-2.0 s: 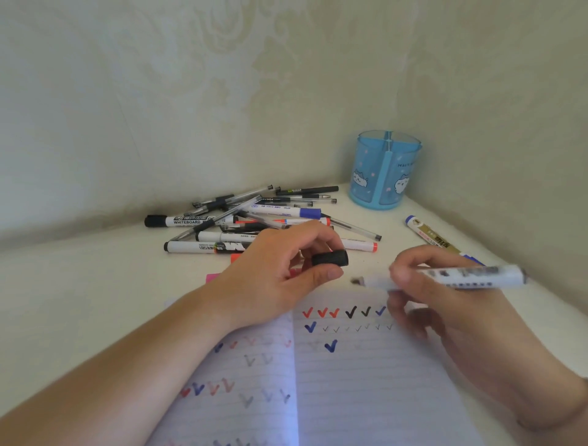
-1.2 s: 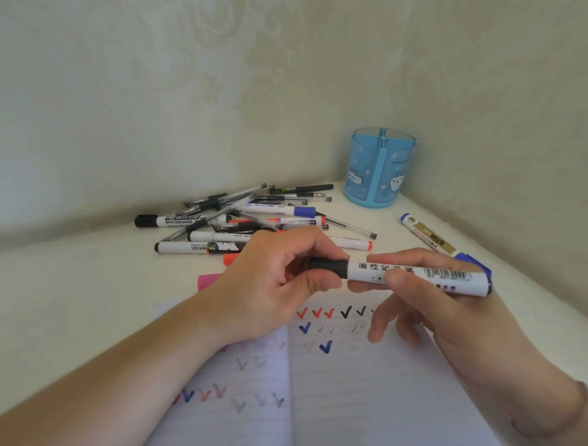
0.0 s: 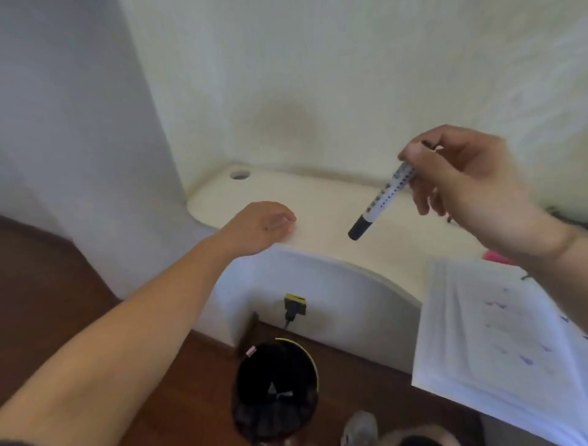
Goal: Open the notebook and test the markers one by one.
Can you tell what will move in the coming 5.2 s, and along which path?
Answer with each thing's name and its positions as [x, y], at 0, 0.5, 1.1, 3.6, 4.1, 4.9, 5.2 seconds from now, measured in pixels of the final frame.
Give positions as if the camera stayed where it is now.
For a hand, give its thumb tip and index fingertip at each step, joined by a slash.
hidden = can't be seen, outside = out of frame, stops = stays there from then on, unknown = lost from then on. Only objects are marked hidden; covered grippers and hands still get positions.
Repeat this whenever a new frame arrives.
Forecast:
white marker with black cap: [390, 191] [269, 336] hidden hidden hidden hidden hidden
lined notebook with check marks: [524, 349] [524, 349] [546, 384] outside stops
left hand: [293, 226]/[294, 222] [266, 217]/[271, 215] [572, 279]/[583, 272] outside outside outside outside
right hand: [407, 144]/[402, 164] [328, 204]/[327, 207] outside outside outside outside outside

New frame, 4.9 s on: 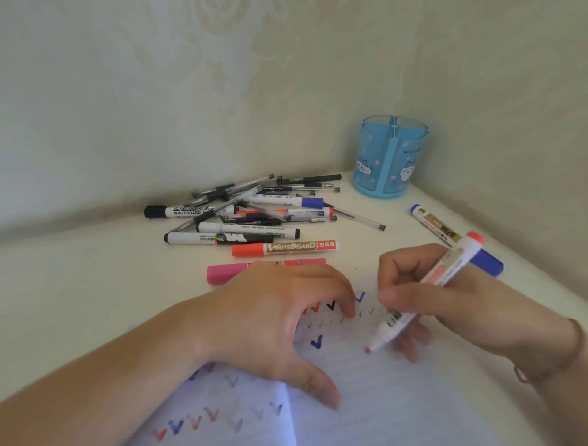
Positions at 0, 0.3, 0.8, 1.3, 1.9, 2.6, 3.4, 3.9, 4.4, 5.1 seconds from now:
white marker with red cap and red end: [426, 291] [419, 278] [415, 282] [404, 264] [377, 271] [387, 273] [424, 235] [413, 232] [394, 228] [394, 228]
red whiteboard marker with gold label: [285, 247] [285, 247] [285, 247] [285, 247] [285, 247] [285, 247] [290, 247] [326, 236] [380, 304] [423, 271]
left hand: [349, 396]/[362, 313] [320, 329]/[342, 293] [306, 264]/[332, 248] [329, 289]/[320, 259] [334, 279]/[347, 210] [336, 277]/[328, 197] [280, 249]/[276, 240] [300, 227]/[301, 221] [340, 302]/[336, 295] [285, 258]/[315, 238]
right hand: [379, 306]/[398, 316] [350, 292]/[395, 305] [353, 300]/[397, 307] [394, 278]/[363, 265] [352, 277]/[354, 270] [363, 266]/[329, 255] [414, 261]/[411, 235] [361, 263]/[356, 226] [341, 301]/[349, 302] [360, 285]/[388, 293]

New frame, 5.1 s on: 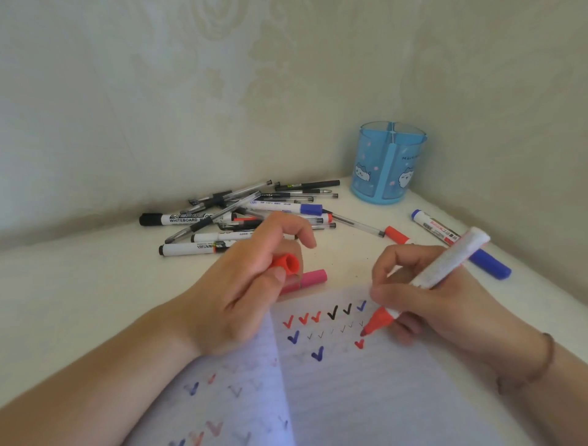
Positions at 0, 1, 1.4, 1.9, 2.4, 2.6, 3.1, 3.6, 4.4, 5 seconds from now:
red whiteboard marker with gold label: [427, 280] [433, 272] [429, 249] [384, 271] [373, 264] [351, 294] [432, 236] [426, 242] [445, 253] [445, 253]
red and white marker with blue band: [285, 220] [285, 220] [285, 220] [285, 220] [285, 220] [285, 220] [285, 220] [282, 220] [306, 178] [410, 284]
left hand: [285, 267]/[315, 246] [336, 297]/[335, 245] [324, 262]/[312, 245] [327, 282]/[321, 269] [322, 271]/[318, 246] [329, 289]/[326, 264] [235, 211]/[241, 210] [228, 218]/[242, 213] [248, 185]/[252, 174] [240, 370]/[267, 354]
right hand: [362, 294]/[391, 302] [363, 279]/[408, 298] [433, 254]/[379, 241] [378, 261]/[352, 256] [391, 265]/[348, 249] [356, 310]/[357, 293] [436, 249]/[450, 251] [420, 238]/[425, 239] [386, 241]/[390, 227] [386, 269]/[362, 282]

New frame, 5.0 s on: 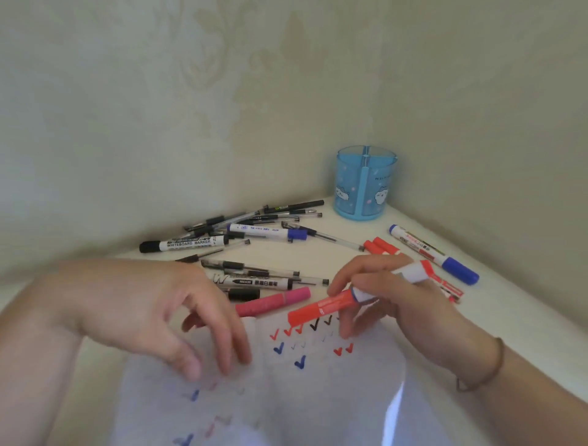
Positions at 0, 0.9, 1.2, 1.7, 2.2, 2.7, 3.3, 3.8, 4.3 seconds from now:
red and white marker with blue band: [360, 294] [388, 279] [395, 277] [396, 283] [395, 277] [408, 259] [387, 269] [365, 255] [416, 232]
left hand: [225, 378]/[249, 363] [376, 308]/[380, 308] [310, 277]/[337, 266] [341, 297]/[340, 272] [339, 294]/[338, 276] [341, 281]/[338, 263] [340, 279]/[343, 271] [328, 252]/[330, 243] [314, 248]/[302, 222]
right hand: [348, 283]/[331, 295] [348, 270]/[375, 293] [342, 300]/[371, 312] [349, 303]/[381, 312] [350, 298]/[383, 306] [395, 253]/[377, 264] [362, 254]/[390, 273] [375, 276]/[364, 250] [425, 235]/[425, 228]

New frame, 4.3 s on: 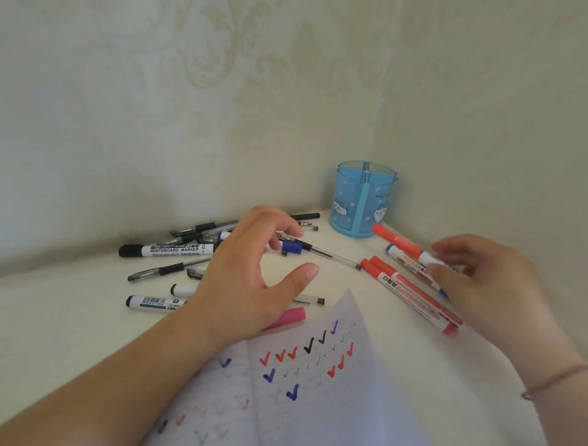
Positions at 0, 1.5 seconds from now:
red and white marker with blue band: [423, 257] [449, 287]
pink highlighter: [283, 317] [246, 322]
left hand: [315, 267]/[303, 238] [280, 326]/[268, 299]
right hand: [426, 258]/[427, 252] [312, 360]/[322, 352]

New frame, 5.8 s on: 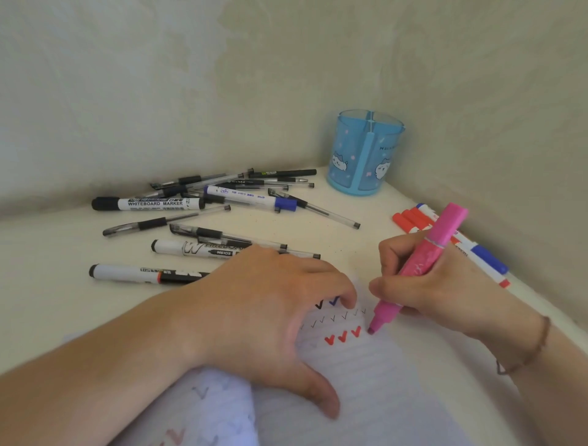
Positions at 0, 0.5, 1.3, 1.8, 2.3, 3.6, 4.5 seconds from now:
pink highlighter: hidden hidden [400, 229] [380, 238] [391, 240] [411, 277] [402, 270]

